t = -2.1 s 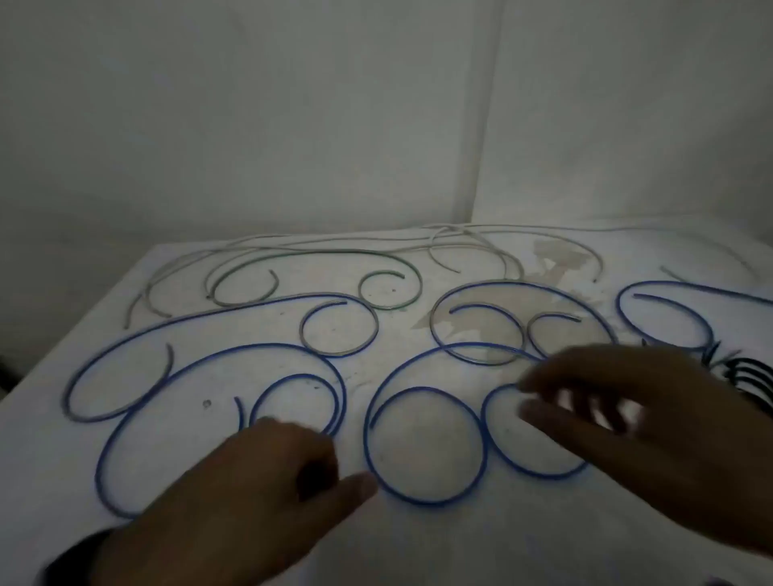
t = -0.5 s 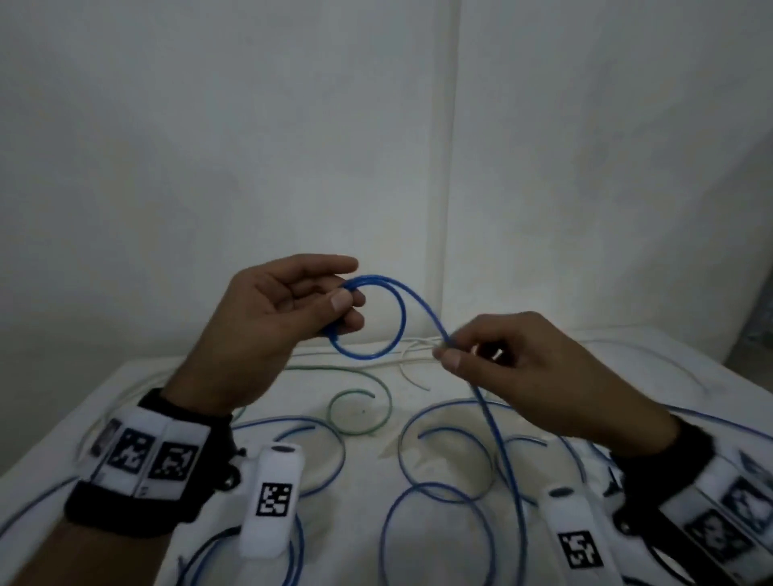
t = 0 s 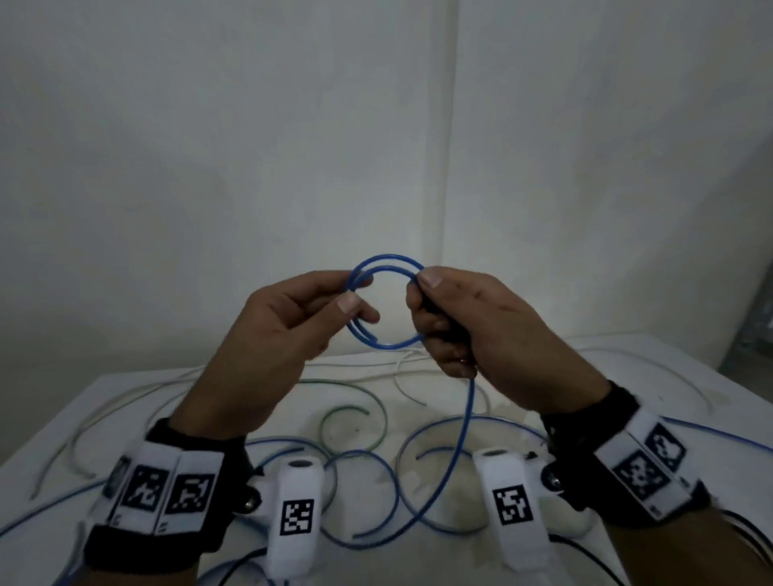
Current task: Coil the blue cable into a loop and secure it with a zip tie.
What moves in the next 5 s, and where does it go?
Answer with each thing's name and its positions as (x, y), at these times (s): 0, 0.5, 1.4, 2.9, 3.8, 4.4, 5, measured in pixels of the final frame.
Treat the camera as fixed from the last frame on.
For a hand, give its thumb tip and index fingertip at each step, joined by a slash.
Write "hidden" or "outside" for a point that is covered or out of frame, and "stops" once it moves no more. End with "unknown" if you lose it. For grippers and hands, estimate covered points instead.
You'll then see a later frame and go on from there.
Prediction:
blue cable: (393, 308) (378, 269) (361, 263) (396, 351) (380, 316) (464, 319) (469, 309)
left hand: (357, 298)/(372, 280) (340, 284)/(359, 279) (320, 271)/(349, 277) (365, 311)/(383, 345) (339, 289)/(361, 312) (430, 286)/(452, 309) (440, 295)/(459, 310)
right hand: (427, 273)/(416, 311) (422, 247)/(367, 277) (410, 256)/(376, 261) (398, 299)/(364, 298) (414, 287)/(381, 273) (489, 271)/(459, 279) (506, 269)/(476, 264)

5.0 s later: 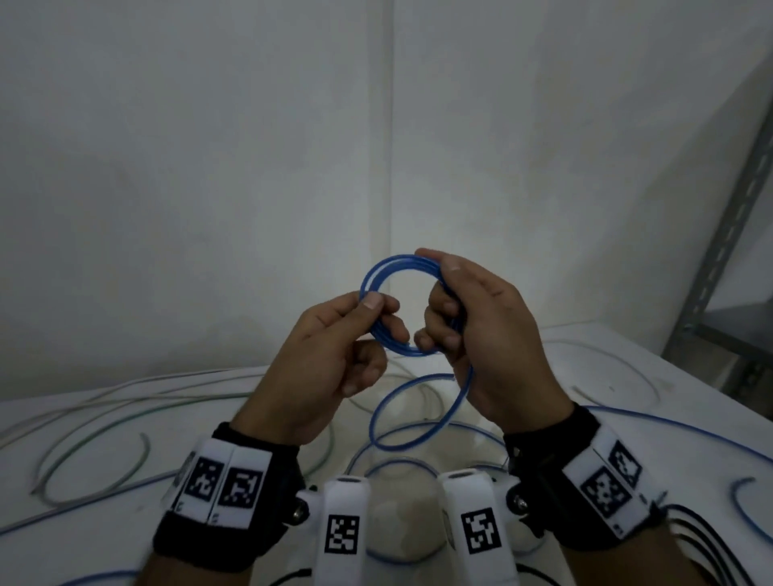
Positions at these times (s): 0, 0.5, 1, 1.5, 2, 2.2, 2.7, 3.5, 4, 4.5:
blue cable: (408, 312) (386, 286) (389, 283) (380, 310) (386, 304) (379, 353) (379, 329) (377, 317) (374, 312) (363, 280)
left hand: (371, 298)/(395, 314) (337, 277)/(359, 293) (341, 273)/(366, 293) (338, 286)/(363, 314) (328, 271)/(355, 300) (348, 292)/(365, 330) (344, 284)/(362, 317) (339, 278)/(356, 311) (329, 295)/(349, 321) (314, 270)/(335, 296)
right hand: (446, 266)/(413, 260) (440, 256)/(400, 238) (438, 248)/(395, 229) (417, 263)/(378, 248) (422, 262)/(376, 245) (401, 287)/(359, 284) (398, 273)/(359, 266) (415, 264)/(385, 300) (415, 278)/(392, 308) (414, 266)/(384, 295)

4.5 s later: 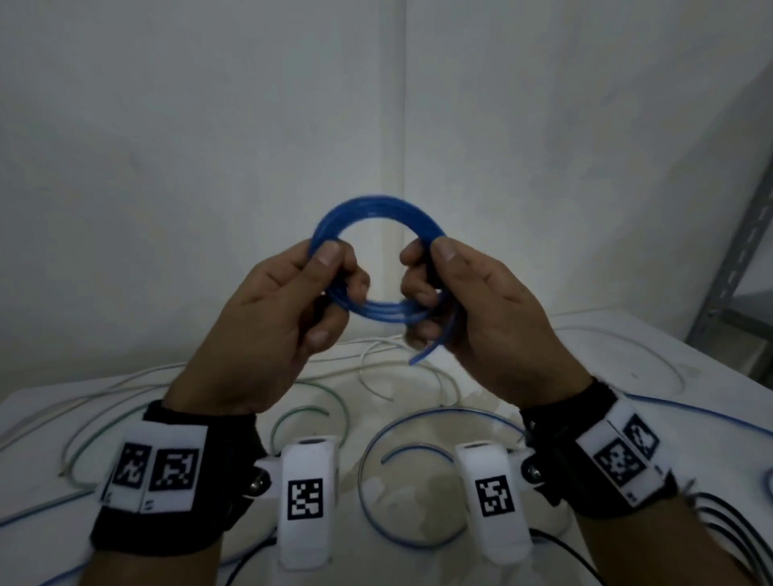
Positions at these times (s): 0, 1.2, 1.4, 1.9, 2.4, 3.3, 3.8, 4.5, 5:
blue cable: (380, 260) (398, 239) (408, 240) (428, 292) (462, 293) (512, 354) (516, 381) (562, 408) (540, 416)
left hand: (330, 250)/(352, 276) (348, 246)/(376, 257) (388, 273)/(402, 278) (449, 314)/(460, 296) (460, 358)/(470, 347) (472, 356)/(494, 357) (477, 392)/(498, 391) (523, 414)/(544, 426) (516, 435)/(543, 458)
right hand: (434, 245)/(402, 276) (460, 233)/(419, 251) (467, 228)/(433, 259) (491, 284)/(430, 316) (535, 271)/(485, 311) (540, 389)/(526, 365) (576, 392)/(570, 329) (637, 358)/(584, 398) (576, 327)/(557, 354)

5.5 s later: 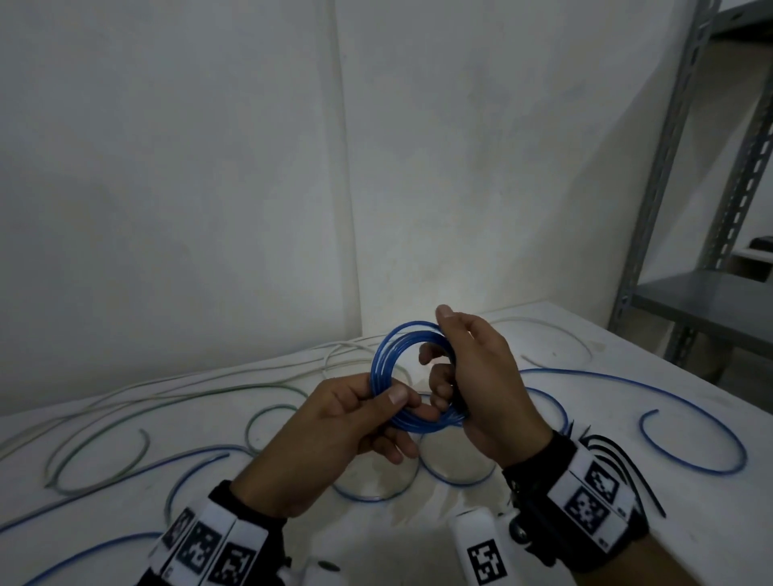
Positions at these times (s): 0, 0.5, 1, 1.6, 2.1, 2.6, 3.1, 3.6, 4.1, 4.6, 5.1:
blue cable: (422, 377) (381, 352) (390, 350) (464, 426) (497, 496) (419, 428) (320, 378) (284, 351) (246, 333) (269, 331) (279, 338)
black zip tie: (633, 465) (633, 465) (633, 465) (635, 462) (636, 460) (440, 378) (320, 363) (257, 347) (226, 327) (246, 327) (260, 336)
left hand: (397, 391)/(421, 404) (352, 362)/(376, 374) (364, 360)/(386, 367) (452, 366)/(468, 374) (513, 434)/(522, 453) (410, 368)/(420, 385) (299, 322)/(320, 322) (262, 298)/(282, 303) (215, 286)/(234, 292) (233, 291)/(254, 304) (247, 294)/(261, 307)
right hand: (443, 310)/(432, 327) (421, 310)/(393, 327) (429, 319)/(407, 313) (509, 390)/(494, 399) (629, 442)/(633, 451) (450, 349)/(439, 356) (330, 327)/(320, 347) (309, 328)/(294, 316) (304, 326)/(315, 332) (302, 345)/(315, 329) (311, 342)/(316, 314)

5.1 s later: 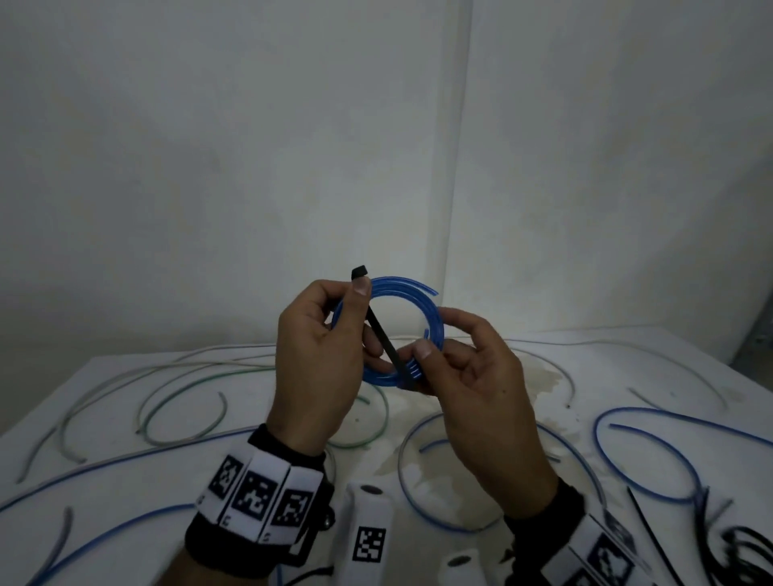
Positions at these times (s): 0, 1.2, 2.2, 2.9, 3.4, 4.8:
blue cable: (386, 332) (425, 390) (445, 403) (472, 430) (469, 425) (476, 428)
black zip tie: (380, 331) (440, 342) (459, 348) (488, 377) (488, 374) (509, 364)
left hand: (360, 278)/(370, 295) (426, 323)/(441, 323) (456, 334)/(467, 318) (477, 360)/(491, 357) (478, 358)/(493, 349) (493, 371)/(513, 358)
right hand: (422, 343)/(430, 312) (461, 335)/(456, 330) (474, 334)/(464, 329) (504, 359)/(495, 360) (500, 365)/(490, 368) (515, 336)/(500, 354)

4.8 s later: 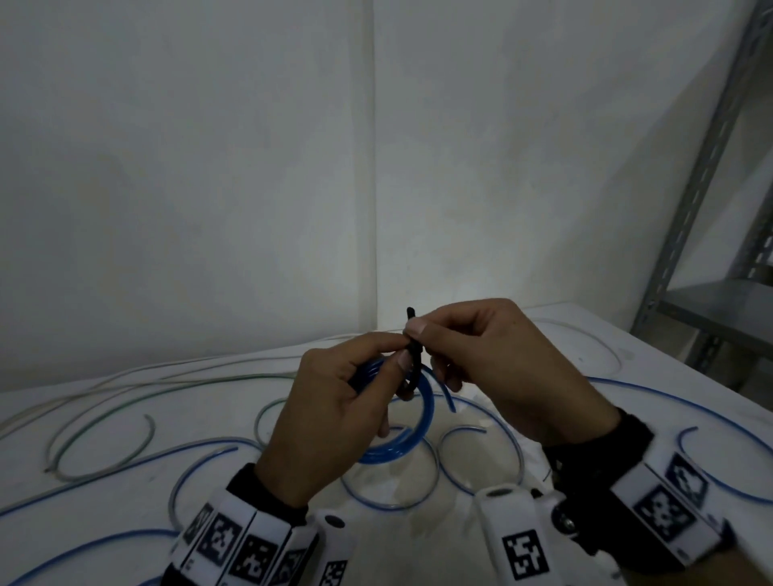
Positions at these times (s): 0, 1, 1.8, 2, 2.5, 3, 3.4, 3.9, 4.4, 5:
blue cable: (386, 408) (392, 395) (369, 363) (380, 333) (356, 310) (358, 316) (340, 345) (254, 411) (270, 397) (300, 411)
black zip tie: (413, 347) (399, 318) (368, 295) (363, 277) (352, 277) (365, 299) (347, 336) (272, 407) (285, 395) (315, 416)
left hand: (398, 354)/(417, 341) (387, 332)/(409, 334) (346, 278)/(364, 312) (341, 236)/(365, 277) (322, 237)/(370, 293) (340, 278)/(372, 287) (316, 304)/(341, 325) (204, 368)/(239, 387) (218, 356)/(242, 374) (256, 364)/(284, 388)
right hand: (417, 321)/(406, 339) (407, 262)/(395, 288) (397, 267)/(373, 311) (377, 304)/(370, 336) (372, 263)/(360, 307) (387, 295)/(390, 333) (370, 341)/(384, 368) (295, 387)/(275, 392) (353, 393)/(306, 383) (358, 414)/(330, 406)

